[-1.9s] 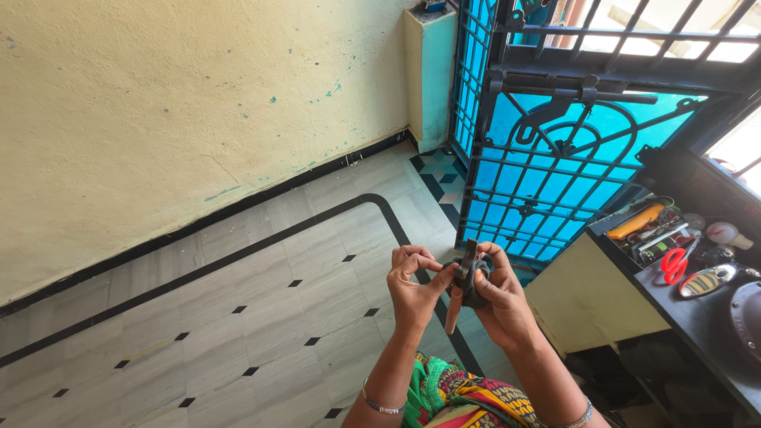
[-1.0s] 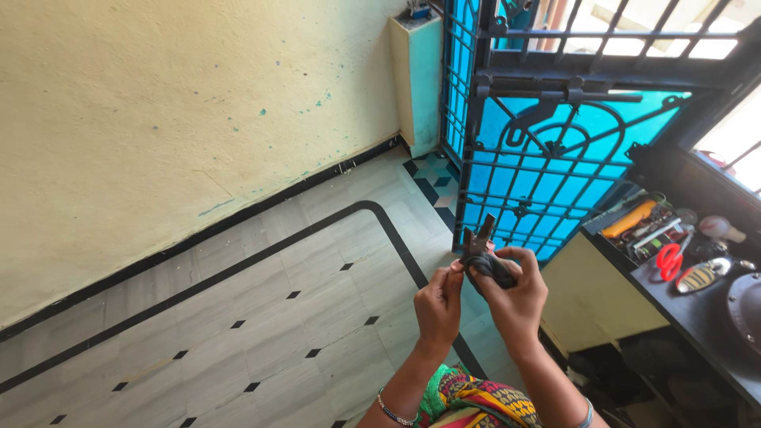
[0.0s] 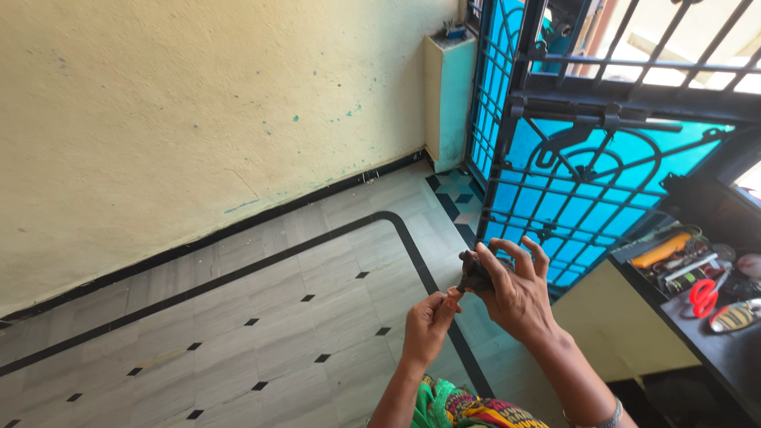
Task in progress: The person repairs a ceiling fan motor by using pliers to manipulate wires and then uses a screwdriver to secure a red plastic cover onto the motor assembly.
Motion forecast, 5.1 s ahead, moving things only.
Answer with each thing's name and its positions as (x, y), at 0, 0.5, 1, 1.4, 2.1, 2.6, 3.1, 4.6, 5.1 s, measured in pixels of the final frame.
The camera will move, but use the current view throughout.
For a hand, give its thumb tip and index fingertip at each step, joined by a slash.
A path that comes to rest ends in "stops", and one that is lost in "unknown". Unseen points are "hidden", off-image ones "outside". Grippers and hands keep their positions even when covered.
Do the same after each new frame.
pink-handled pliers: (461, 290) (467, 276) (474, 268) (478, 279) (582, 318) outside outside outside outside
dark grey cloth: (479, 272) (527, 273) (513, 296) (506, 319) (610, 380) outside outside (736, 416) outside
left hand: (454, 298)/(457, 315) (440, 293)/(451, 312) (451, 286)/(468, 294) (467, 289)/(489, 282) (565, 318)/(578, 316) (757, 426)/(745, 402) outside (738, 402)/(739, 405) outside
right hand: (473, 285)/(480, 245) (526, 259)/(553, 248) (494, 290)/(508, 263) (498, 309)/(507, 286) (594, 365)/(595, 345) outside outside outside outside

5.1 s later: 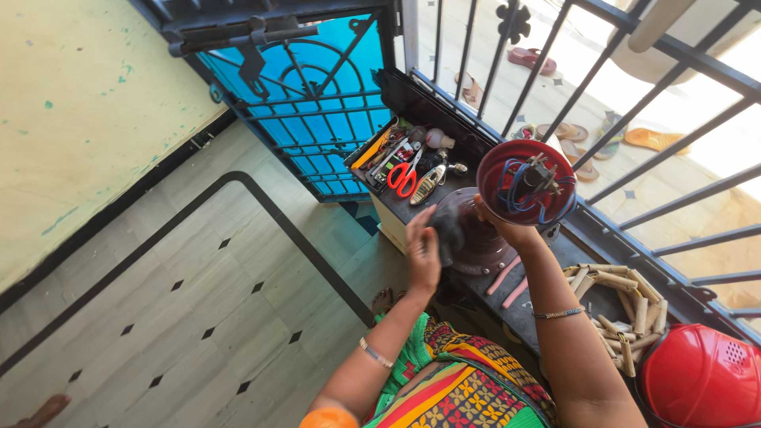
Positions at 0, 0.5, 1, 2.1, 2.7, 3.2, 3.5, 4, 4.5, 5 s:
dark grey cloth: (445, 233) (444, 210) (447, 261) (489, 300) (524, 240) (526, 262) (473, 278) (505, 270) (489, 281) (430, 282)
maroon fan motor assembly: (497, 212) (507, 220) (502, 225) (494, 216) (485, 216) (481, 213) (485, 213) (490, 213) (490, 227) (494, 228)
left hand: (433, 226)/(433, 207) (459, 210)/(457, 197) (459, 267)/(456, 246) (476, 288)/(489, 289) (440, 235)/(432, 229) (440, 236)/(433, 230) (444, 244)/(433, 240) (437, 239)/(433, 231) (431, 240)/(431, 237) (428, 245)/(430, 247)
right hand: (477, 200)/(479, 208) (485, 215)/(491, 214) (490, 220)/(490, 200) (486, 309)/(488, 281) (512, 257)/(513, 237) (533, 270)/(540, 260) (477, 291)/(471, 281) (498, 274)/(500, 257) (487, 291)/(491, 271) (438, 301)/(425, 281)

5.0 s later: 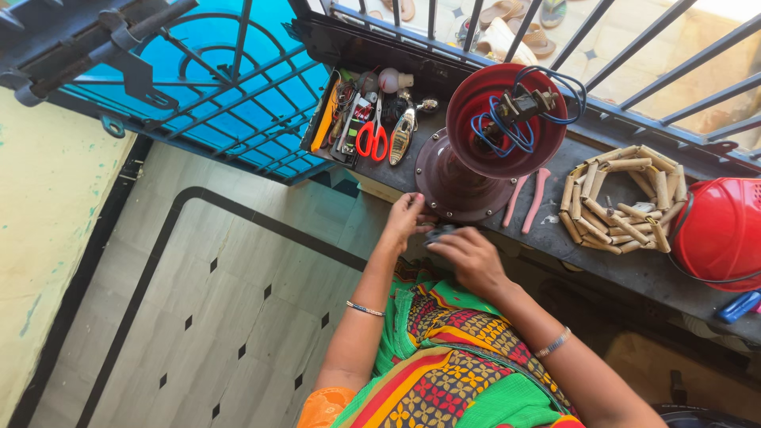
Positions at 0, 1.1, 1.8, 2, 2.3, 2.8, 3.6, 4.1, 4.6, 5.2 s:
dark grey cloth: (442, 238) (429, 242) (447, 240) (478, 219) (439, 224) (429, 226) (432, 170) (428, 192) (419, 188) (453, 157)
left hand: (420, 195)/(422, 195) (430, 211)/(430, 209) (414, 201)/(416, 200) (415, 194)/(414, 187) (417, 195)/(413, 187) (408, 232)/(404, 221) (451, 195)/(434, 162) (463, 221)/(464, 204) (450, 211)/(447, 198) (462, 160)/(451, 138)
right hand: (457, 252)/(437, 240) (438, 256)/(421, 240) (462, 248)/(462, 235) (483, 227)/(494, 200) (454, 241)/(444, 212) (420, 248)/(417, 220) (469, 177)/(484, 146) (469, 154)/(467, 145) (464, 155)/(463, 146) (466, 148)/(466, 141)

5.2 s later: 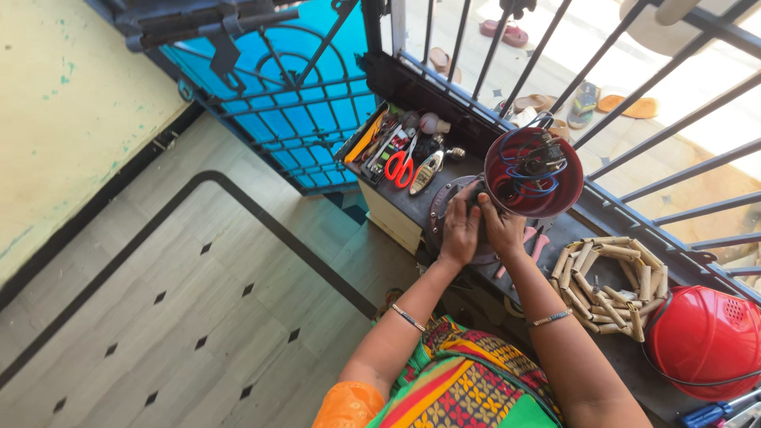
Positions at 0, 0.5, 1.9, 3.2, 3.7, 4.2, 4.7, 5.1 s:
dark grey cloth: (470, 200) (456, 210) (560, 165) (523, 225) (507, 222) (479, 238) (509, 235) (568, 204)
left hand: (476, 204)/(472, 183) (477, 229)/(461, 203) (506, 232)/(482, 199) (493, 206)/(486, 192) (499, 204)/(498, 191) (493, 204)/(496, 192) (494, 210)/(501, 198) (514, 215)/(512, 180)
right hand: (482, 197)/(484, 192) (484, 197)/(484, 195) (546, 161)/(552, 152) (525, 210)/(524, 202) (492, 216)/(517, 198) (456, 259)/(446, 234) (502, 262)/(491, 254) (573, 208)/(580, 212)

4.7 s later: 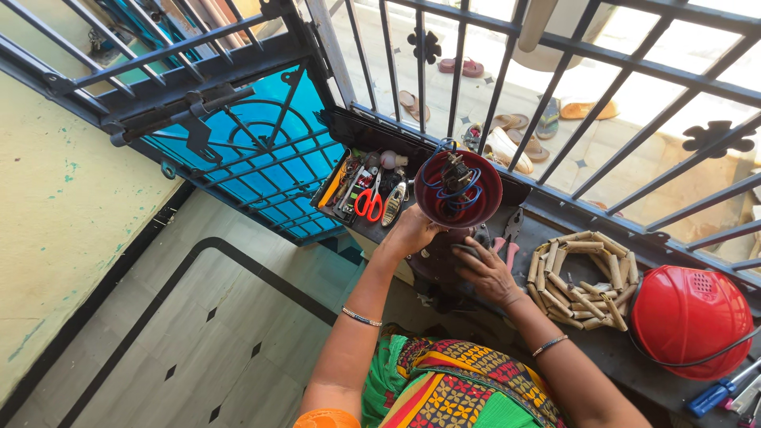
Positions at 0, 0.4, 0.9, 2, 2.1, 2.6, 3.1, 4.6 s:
dark grey cloth: (472, 247) (512, 210) (479, 216) (475, 220) (471, 220) (438, 176) (438, 171) (470, 141)
maroon fan motor assembly: (452, 221) (451, 217) (448, 212) (447, 211) (448, 209) (461, 201) (462, 189) (457, 206)
left hand: (446, 227)/(450, 215) (461, 228)/(452, 198) (458, 212)/(453, 191) (471, 215)/(465, 194) (472, 215)/(467, 196) (466, 189)/(439, 176) (467, 179)/(429, 167) (467, 209)/(462, 190)
right hand: (471, 274)/(458, 268) (517, 212)/(524, 215) (498, 174)/(473, 160) (446, 231)/(497, 196) (447, 232)/(483, 212) (451, 201)/(430, 174) (437, 198)/(428, 170) (479, 145)/(456, 150)

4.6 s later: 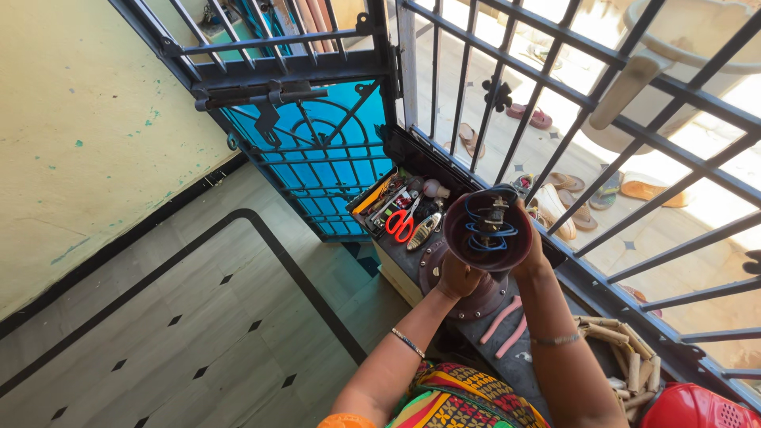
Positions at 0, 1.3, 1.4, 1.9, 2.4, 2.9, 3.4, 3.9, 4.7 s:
dark grey cloth: (511, 195) (520, 307) (526, 302) (480, 280) (434, 280) (424, 283) (423, 290) (434, 300) (445, 282)
maroon fan motor assembly: (478, 256) (434, 273) (432, 272) (407, 280) (394, 290) (400, 296) (398, 288) (412, 299) (430, 301)
left hand: (488, 261)/(488, 241) (432, 255)/(426, 270) (429, 253)/(420, 268) (389, 262)/(391, 278) (373, 275)/(383, 281) (385, 286)/(414, 270) (391, 286)/(395, 292) (424, 257)/(422, 245) (428, 263)/(424, 250)
right hand: (519, 201)/(495, 200) (512, 297)/(513, 290) (511, 295)/(522, 286) (466, 288)/(494, 260) (417, 294)/(433, 258) (412, 298)/(417, 262) (411, 301)/(425, 266) (420, 318)/(426, 283) (453, 293)/(442, 275)

